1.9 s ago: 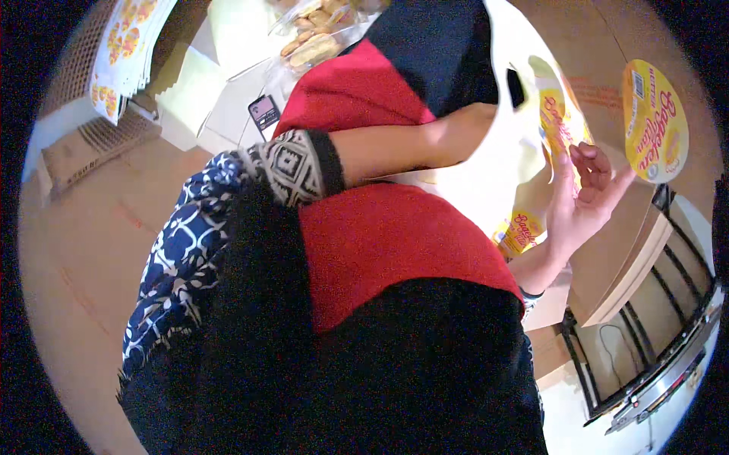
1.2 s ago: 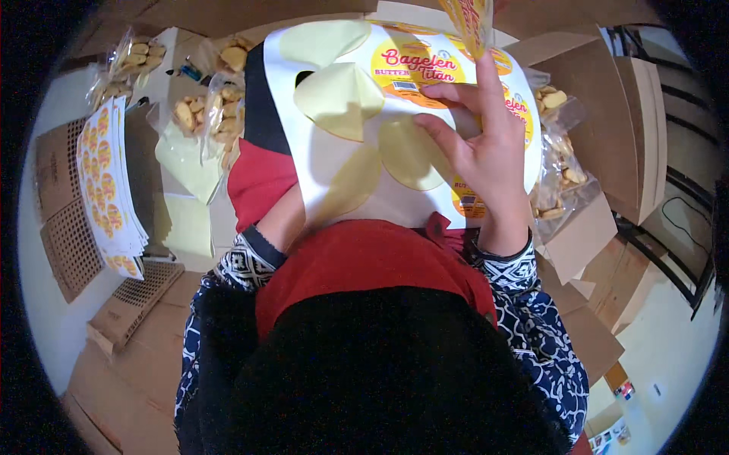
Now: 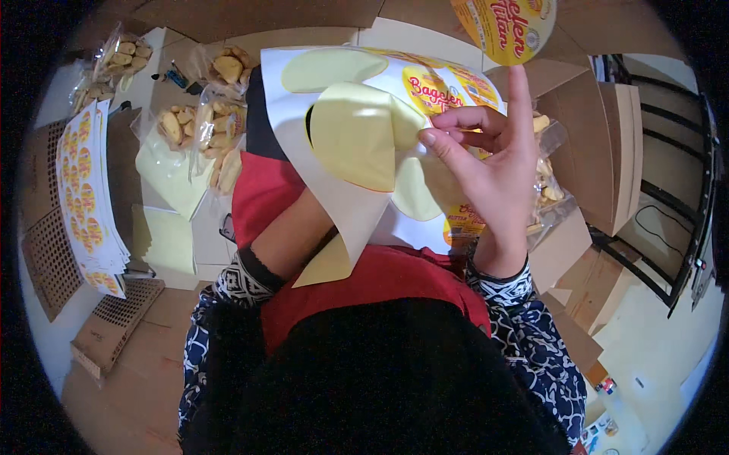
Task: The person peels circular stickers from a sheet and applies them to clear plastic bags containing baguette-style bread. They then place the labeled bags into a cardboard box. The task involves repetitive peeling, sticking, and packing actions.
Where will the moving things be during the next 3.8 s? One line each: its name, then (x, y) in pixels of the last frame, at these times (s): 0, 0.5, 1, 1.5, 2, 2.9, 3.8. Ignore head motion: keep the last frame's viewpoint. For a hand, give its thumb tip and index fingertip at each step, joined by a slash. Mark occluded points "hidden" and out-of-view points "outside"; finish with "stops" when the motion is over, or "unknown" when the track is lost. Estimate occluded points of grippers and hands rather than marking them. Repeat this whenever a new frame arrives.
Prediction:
white sheet of round stickers: (393, 142) (388, 144) (373, 142) (377, 135) (356, 131) (341, 120) (362, 123)
round yellow sticker: (507, 20) (483, 28) (443, 30) (535, 47) (638, 141) hidden hidden
clear bag of bread: hidden hidden hidden hidden hidden (622, 123) (372, 135)
left hand: (371, 120)/(396, 110) (368, 125)/(395, 116) (224, 39)/(256, 7) (366, 134)/(378, 104) (360, 92)/(359, 82) (358, 144)/(358, 107) (337, 122)/(309, 141)
right hand: (432, 134)/(508, 62) (435, 120)/(490, 62) (419, 104)/(457, 50) (439, 98)/(514, 73) (560, 104)/(598, 130) (660, 148)/(682, 158) outside

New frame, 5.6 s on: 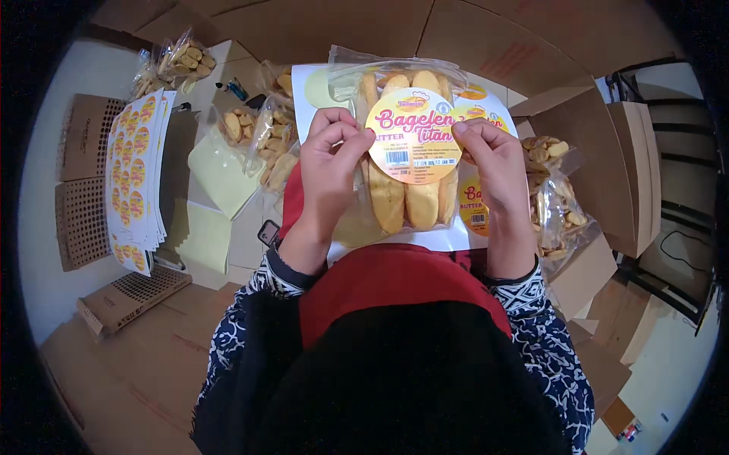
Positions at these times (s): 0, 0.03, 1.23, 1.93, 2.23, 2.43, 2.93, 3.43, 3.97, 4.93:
white sheet of round stickers: (399, 159) (399, 159) (399, 159) (399, 159) (380, 142) (376, 156) (361, 165) (357, 176) (355, 181) (359, 171)
round yellow sticker: (415, 135) (416, 136) (415, 170) (500, 250) (528, 258) (599, 208) (521, 146) hidden hidden hidden
clear bag of bread: (408, 148) (409, 148) (411, 153) (508, 196) (556, 217) (606, 187) (541, 152) (532, 163) (532, 163) (524, 161)
clear bag of bread: (547, 151) (547, 151) (547, 151) (547, 151) (547, 151) (547, 151) (547, 151) (583, 165) (568, 150) (568, 143)
left hand: (368, 136)/(367, 147) (369, 136)/(367, 147) (396, 133)/(340, 97) (477, 245)/(475, 168) (432, 191)/(426, 129) (366, 189)/(373, 159) (354, 206)/(359, 176) (346, 212)/(352, 180) (346, 215)/(346, 185) (343, 215)/(347, 185)
right hand: (457, 129)/(453, 142) (457, 129)/(453, 141) (442, 171)/(481, 130) (522, 244)/(565, 114) (568, 283)/(617, 164) (629, 240)/(658, 208) (530, 148)/(564, 164) (564, 162)/(581, 177) (582, 161)/(575, 154) (534, 175)/(527, 179)

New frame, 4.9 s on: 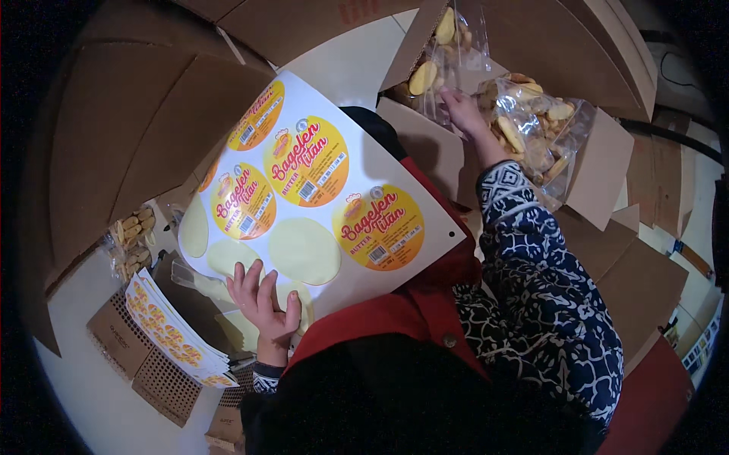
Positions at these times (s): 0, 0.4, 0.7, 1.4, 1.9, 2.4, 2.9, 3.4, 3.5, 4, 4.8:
white sheet of round stickers: (302, 210) (305, 212) (304, 214) (301, 215) (300, 216) (301, 218) (300, 219) (238, 149) stops
clear bag of bread: (518, 134) (504, 125) (490, 123) (466, 120) stops
clear bag of bread: (526, 93) (526, 93) (526, 93) (518, 95) (499, 83) (476, 76) (483, 74) (483, 74) (483, 74) (473, 72) (472, 76)
clear bag of bread: (562, 114) (562, 114) (562, 114) (562, 114) (562, 114) (562, 114) (560, 122) (576, 111) (572, 99) (562, 68) outside
left hand: (292, 291)/(275, 273) (292, 291)/(274, 273) (291, 292)/(274, 274) (289, 292)/(272, 274) (289, 295)/(272, 277) (290, 297)/(273, 279) (292, 301)/(273, 281) (341, 195)/(343, 119) (458, 92)/(457, 53) (476, 97)/(467, 81) (459, 95)/(458, 95)
right hand: (447, 87)/(446, 92) (500, 149)/(528, 121) (501, 144)/(509, 110) (536, 101)/(531, 72) (515, 83)/(510, 67) (497, 60)/(508, 45) (544, 114)/(579, 129) (566, 119)/(600, 117) (568, 117)/(604, 114) (570, 116)/(619, 98) (506, 54)/(491, 3)

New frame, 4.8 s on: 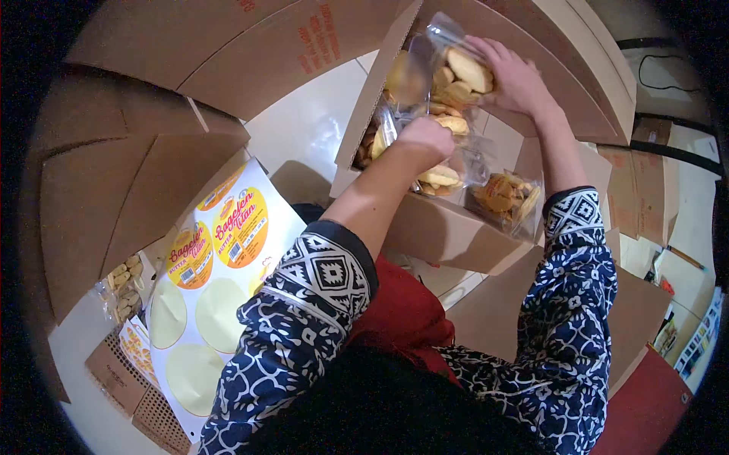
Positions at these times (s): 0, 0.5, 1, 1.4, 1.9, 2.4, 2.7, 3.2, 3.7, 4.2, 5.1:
white sheet of round stickers: (222, 290) (222, 290) (222, 290) (222, 290) (222, 290) (222, 290) (222, 290) (222, 290) (222, 290) (222, 290) (241, 294)
clear bag of bread: (449, 125) (450, 127) (449, 126) (453, 127) (451, 128) (449, 126) (450, 129) (450, 131) (448, 132) (439, 136) (431, 148)
clear bag of bread: (461, 74) (459, 71) (468, 79) (452, 77) (459, 75) (445, 76) (446, 75) (446, 81) (446, 87) (424, 94) (445, 106)
left hand: (436, 148)/(434, 146) (434, 145)/(433, 144) (436, 145)/(436, 143) (434, 147)/(438, 145) (443, 145)/(439, 146) (441, 152)/(440, 151) (441, 149)/(441, 146) (451, 159)/(442, 153) (443, 156)/(439, 154) (441, 162)/(441, 160) (314, 359)/(279, 325)
right hand: (484, 96)/(468, 40) (481, 93)/(466, 34) (493, 97)/(483, 38) (470, 96)/(457, 33) (475, 94)/(464, 33) (462, 97)/(450, 39) (454, 97)/(437, 33) (451, 98)/(439, 43) (441, 105)/(432, 56) (427, 109)/(415, 62) (526, 192)/(526, 191)

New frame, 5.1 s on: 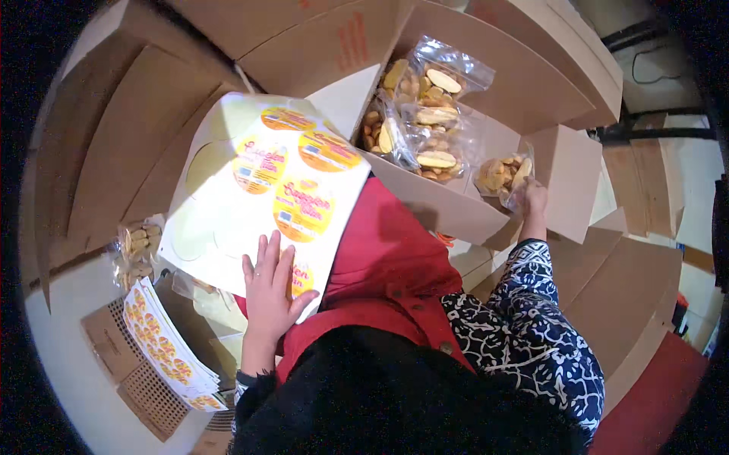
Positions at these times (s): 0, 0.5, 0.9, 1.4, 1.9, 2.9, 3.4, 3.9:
white sheet of round stickers: (262, 199) (271, 213) (291, 208) (292, 220) (288, 213) (260, 250) (223, 371) (279, 224)
clear bag of bread: (442, 80) (442, 80) (432, 76) (440, 90) (435, 85) hidden hidden (409, 74)
clear bag of bread: (505, 177) (466, 106) stops
clear bag of bread: hidden hidden hidden hidden hidden (219, 275) (141, 269) (306, 448)
left hand: (315, 289)/(288, 248) (306, 326)/(293, 288) (299, 328)/(293, 289) (296, 338)/(292, 301) (297, 334)/(295, 294) (199, 306)/(195, 299) (104, 385)/(85, 382) (319, 270)/(316, 255)
right hand: (524, 176)/(524, 178) (482, 95)/(499, 86) (436, 81)/(448, 59) (431, 90)/(441, 67) (433, 88)/(438, 57) (322, 262)/(299, 247) (189, 289)/(141, 283) (627, 130)/(616, 116)

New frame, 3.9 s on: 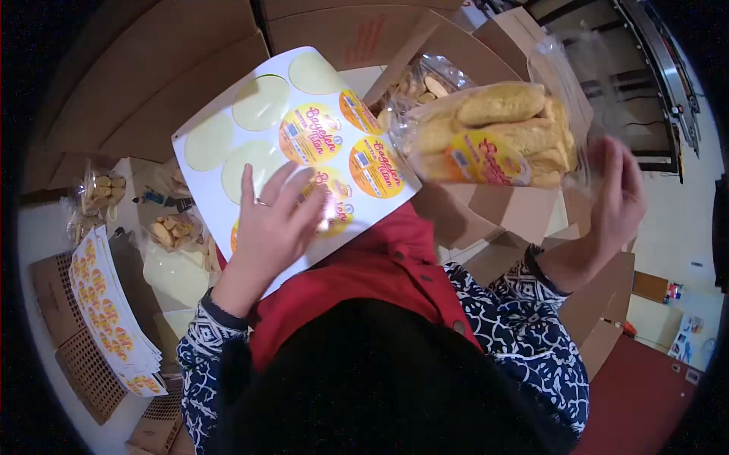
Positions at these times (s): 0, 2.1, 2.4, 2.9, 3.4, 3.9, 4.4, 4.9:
white sheet of round stickers: (290, 159) (291, 177) (291, 177) (291, 177) (291, 177) (291, 177) (291, 177) (290, 166)
clear bag of bread: (490, 136) (456, 165) (457, 166) (446, 169) (446, 169) (446, 169) hidden hidden
clear bag of bread: hidden hidden hidden (212, 255) (184, 256) (150, 178) (390, 164) (436, 156)
right hand: (612, 145)/(605, 136) (478, 169)/(475, 169) (474, 168)/(471, 170) (494, 144)/(505, 141) (449, 103)/(452, 88) (460, 93)/(456, 74) (421, 216)/(393, 106) (486, 142)/(496, 95)

